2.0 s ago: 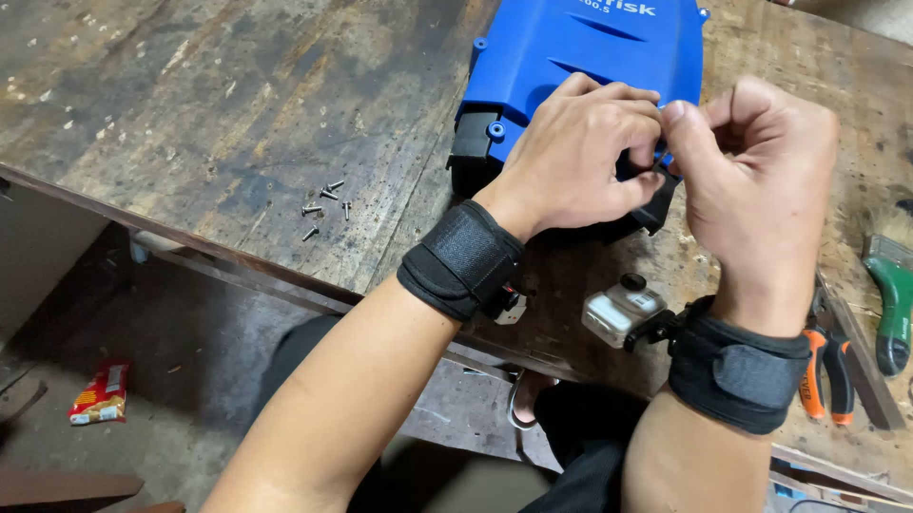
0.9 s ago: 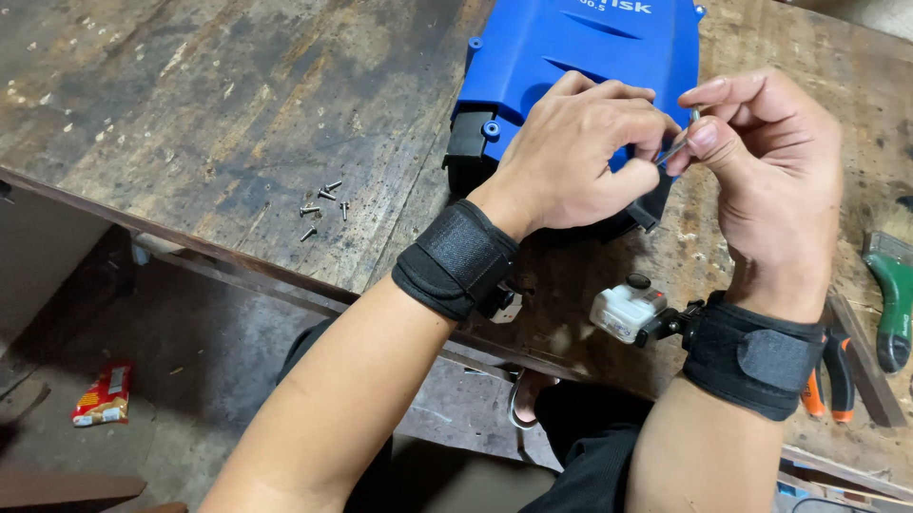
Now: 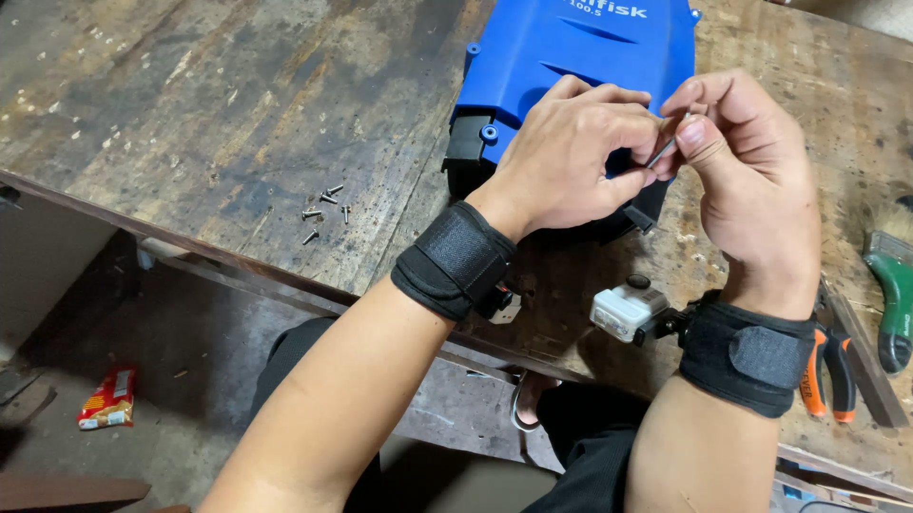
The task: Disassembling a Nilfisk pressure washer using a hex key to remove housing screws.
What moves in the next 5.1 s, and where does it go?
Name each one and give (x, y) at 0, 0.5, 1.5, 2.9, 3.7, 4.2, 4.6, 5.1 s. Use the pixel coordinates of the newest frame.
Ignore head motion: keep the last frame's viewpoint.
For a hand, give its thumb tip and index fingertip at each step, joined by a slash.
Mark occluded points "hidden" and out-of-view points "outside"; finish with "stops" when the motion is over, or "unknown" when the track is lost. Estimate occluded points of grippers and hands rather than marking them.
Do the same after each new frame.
blue Nilfisk pressure washer: (578, 64) (578, 64) (578, 64) (578, 64) (589, 66) (617, 78) stops
silver L-shaped hex key: (668, 145) (666, 141) (691, 111) (762, 84) (634, 216) (754, 188) (769, 150) (764, 160)
left hand: (654, 171)/(625, 164) (650, 175)/(621, 164) (654, 195)/(629, 163) (348, 199)/(355, 194) (381, 145)/(380, 140) (556, 143)/(567, 125) (681, 166)/(694, 162) (698, 184)/(708, 181)
right hand: (683, 117)/(675, 119) (679, 126)/(679, 110) (689, 115)/(690, 127) (751, 80)/(759, 101) (618, 174)/(615, 195) (771, 145)/(763, 169) (768, 153)/(755, 159) (777, 158)/(778, 150)

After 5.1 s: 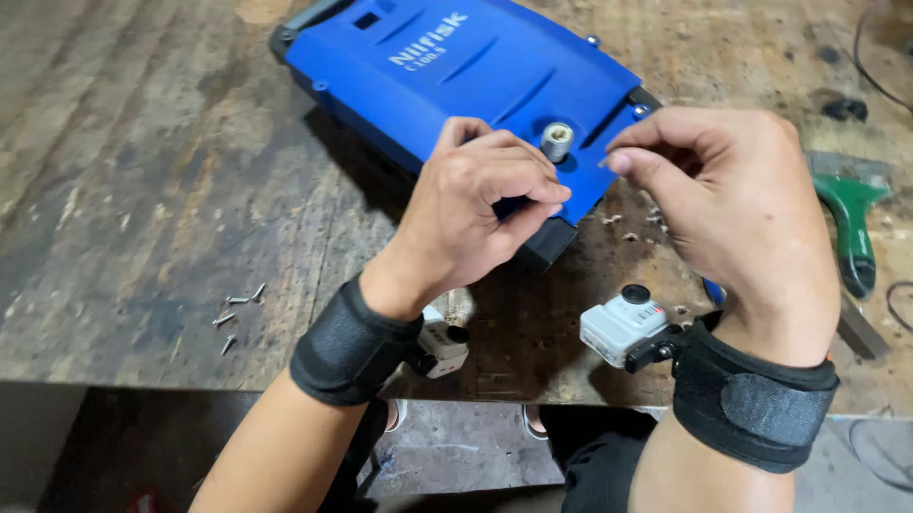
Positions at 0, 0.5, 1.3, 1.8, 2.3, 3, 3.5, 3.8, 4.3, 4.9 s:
silver L-shaped hex key: (611, 161) (595, 176) (582, 200) (580, 199) (595, 197) (591, 197) (597, 198) (605, 201) (575, 229) (543, 259)
small silver screw: hidden (554, 206) (537, 220) (546, 205) (544, 207) (546, 205) (545, 208) hidden hidden hidden
left hand: (555, 204)/(560, 202) (554, 209)/(557, 198) (535, 226)/(534, 216) (549, 218)/(538, 191) (549, 214)/(535, 187) (551, 216)/(531, 189) (549, 216)/(537, 191) (551, 215)/(545, 194) (557, 224)/(553, 203) (559, 226)/(560, 199)
right hand: (621, 158)/(621, 147) (604, 174)/(605, 163) (584, 211)/(585, 198) (580, 209)/(575, 192) (579, 209)/(576, 186) (573, 206)/(575, 183) (574, 208)/(574, 188) (568, 204)/(567, 181) (566, 207)/(571, 187) (568, 257)/(548, 217)

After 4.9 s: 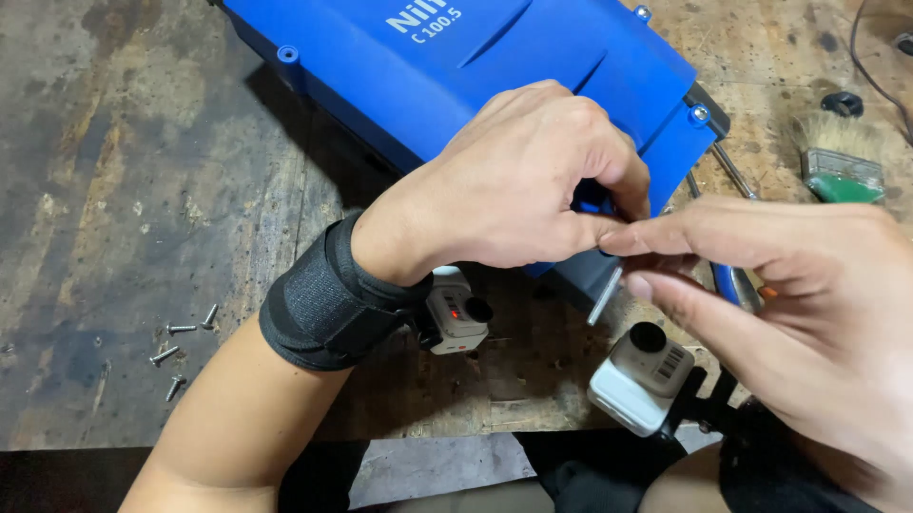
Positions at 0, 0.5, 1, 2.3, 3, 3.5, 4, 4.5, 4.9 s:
silver L-shaped hex key: (608, 289) (592, 221) (619, 198) (682, 213) (606, 280) (583, 239) (617, 168) (632, 186) (625, 196)
left hand: (630, 248)/(628, 209) (576, 194)/(622, 176) (600, 176)/(614, 163) (626, 213)/(649, 194) (621, 227)/(661, 179) (576, 187)/(627, 171) (612, 182)/(622, 164) (600, 174)/(598, 174) (600, 189)/(612, 192)
right hand: (641, 289)/(617, 236) (620, 229)/(637, 204) (640, 204)/(638, 189) (760, 248)/(747, 212) (591, 317)/(608, 235) (606, 237)/(622, 197) (631, 190)/(646, 174) (652, 182)/(647, 166) (652, 205)/(645, 180)

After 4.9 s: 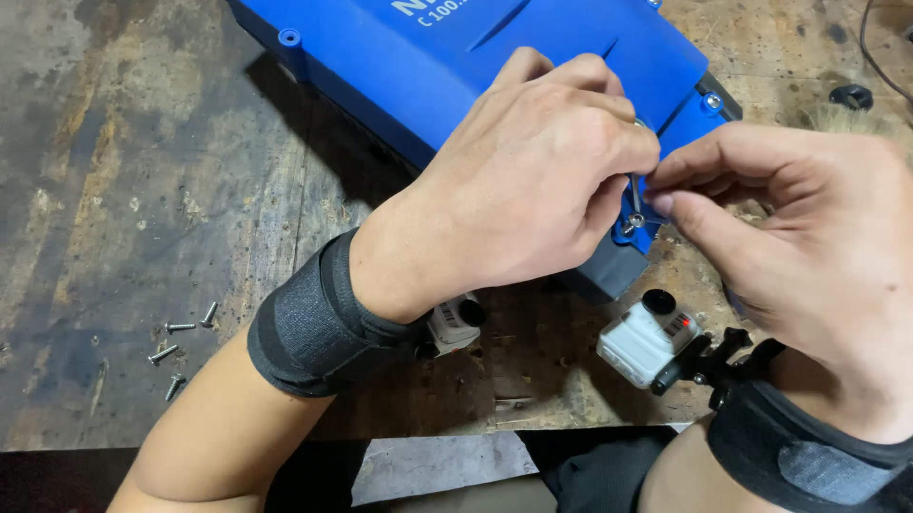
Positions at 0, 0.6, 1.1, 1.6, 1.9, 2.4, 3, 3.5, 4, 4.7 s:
silver L-shaped hex key: (635, 188) (651, 181) (750, 194) (701, 155) (693, 163) (712, 150) (709, 153) (697, 179) (713, 182) (695, 172)
left hand: (609, 181)/(623, 183) (610, 185)/(609, 187) (665, 161)/(670, 141) (678, 201)/(655, 168) (663, 208)/(640, 188) (671, 207)/(651, 180) (659, 207)/(650, 190) (648, 212)/(637, 195) (676, 234)/(659, 193) (662, 225)/(638, 194)
right hand: (663, 198)/(656, 171) (674, 199)/(668, 171) (810, 167)/(821, 150) (762, 138)/(778, 128) (751, 145)/(776, 136) (698, 152)/(766, 126) (674, 166)/(738, 94) (774, 170)/(740, 144) (690, 167)/(707, 172) (695, 173)/(709, 103)

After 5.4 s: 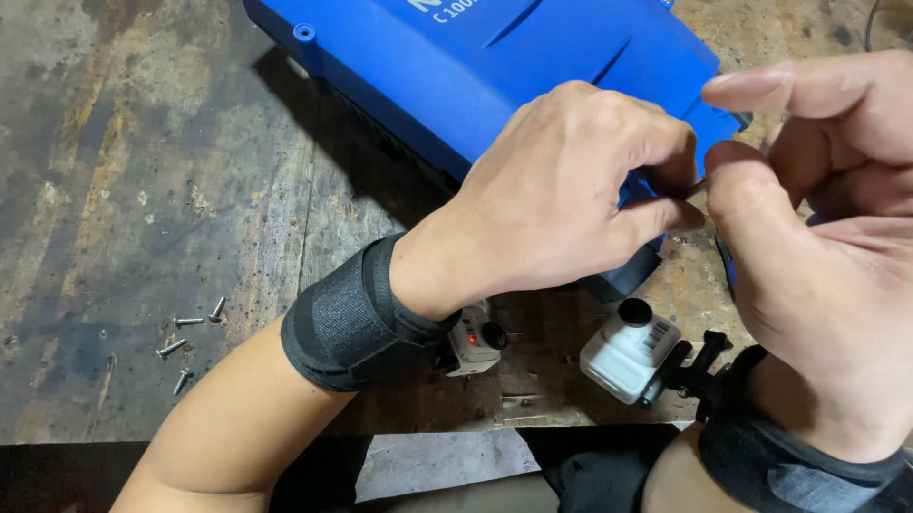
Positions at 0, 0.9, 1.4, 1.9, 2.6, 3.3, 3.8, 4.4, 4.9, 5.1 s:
silver L-shaped hex key: (696, 187) (713, 180) (712, 183) (712, 187) (698, 186) (722, 180) (708, 187) (690, 193) (710, 192) (715, 196)
left hand: (679, 221)/(666, 189) (692, 222)/(657, 200) (688, 212)/(679, 190) (685, 220)/(677, 194) (678, 221)/(660, 193) (670, 219)/(664, 192) (671, 219)/(682, 188) (673, 221)/(664, 194) (670, 223)/(665, 208) (678, 229)/(676, 202)
right hand: (735, 158)/(745, 131) (743, 197)/(746, 142) (696, 158)/(737, 159) (753, 88)/(771, 96) (710, 154)/(767, 180) (758, 207)/(734, 145) (716, 211)/(738, 180) (699, 131)/(726, 124) (735, 178)/(697, 137) (754, 180)/(729, 163)

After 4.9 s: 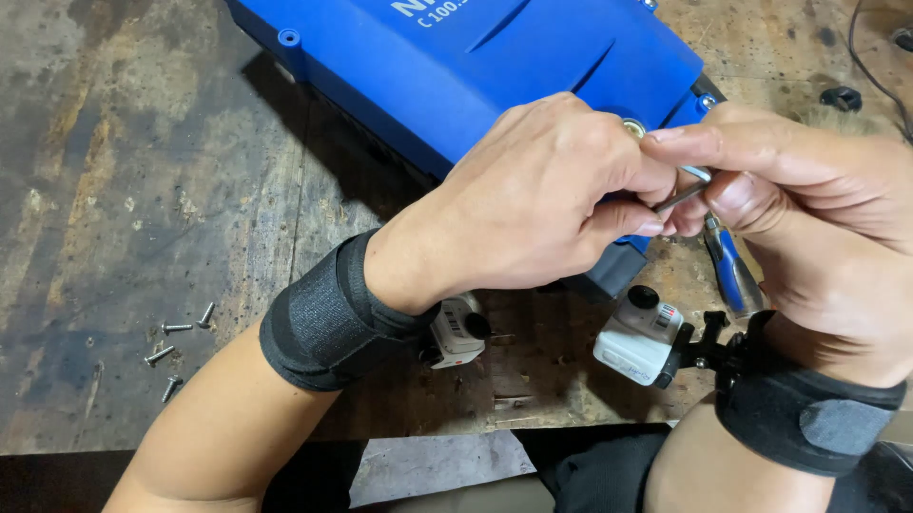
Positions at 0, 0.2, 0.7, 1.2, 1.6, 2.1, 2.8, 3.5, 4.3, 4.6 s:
silver L-shaped hex key: (686, 191) (691, 195) (684, 197) (684, 190) (684, 183) (672, 207) (679, 200) (692, 197) hidden hidden
left hand: (649, 223)/(644, 208) (657, 228)/(654, 202) (649, 233)/(649, 207) (629, 216)/(643, 192) (645, 218)/(629, 205) (652, 232)/(657, 218) (631, 225)/(638, 210) (646, 229)/(645, 211) (633, 232)/(629, 203) (628, 217)/(645, 201)
right hand: (710, 178)/(673, 138) (727, 179)/(704, 162) (693, 187)/(727, 157) (682, 144)/(701, 197) (744, 176)/(701, 159) (744, 221)/(697, 214) (728, 144)/(741, 196) (714, 198)/(696, 161) (669, 155)/(740, 234) (687, 124)/(694, 210)

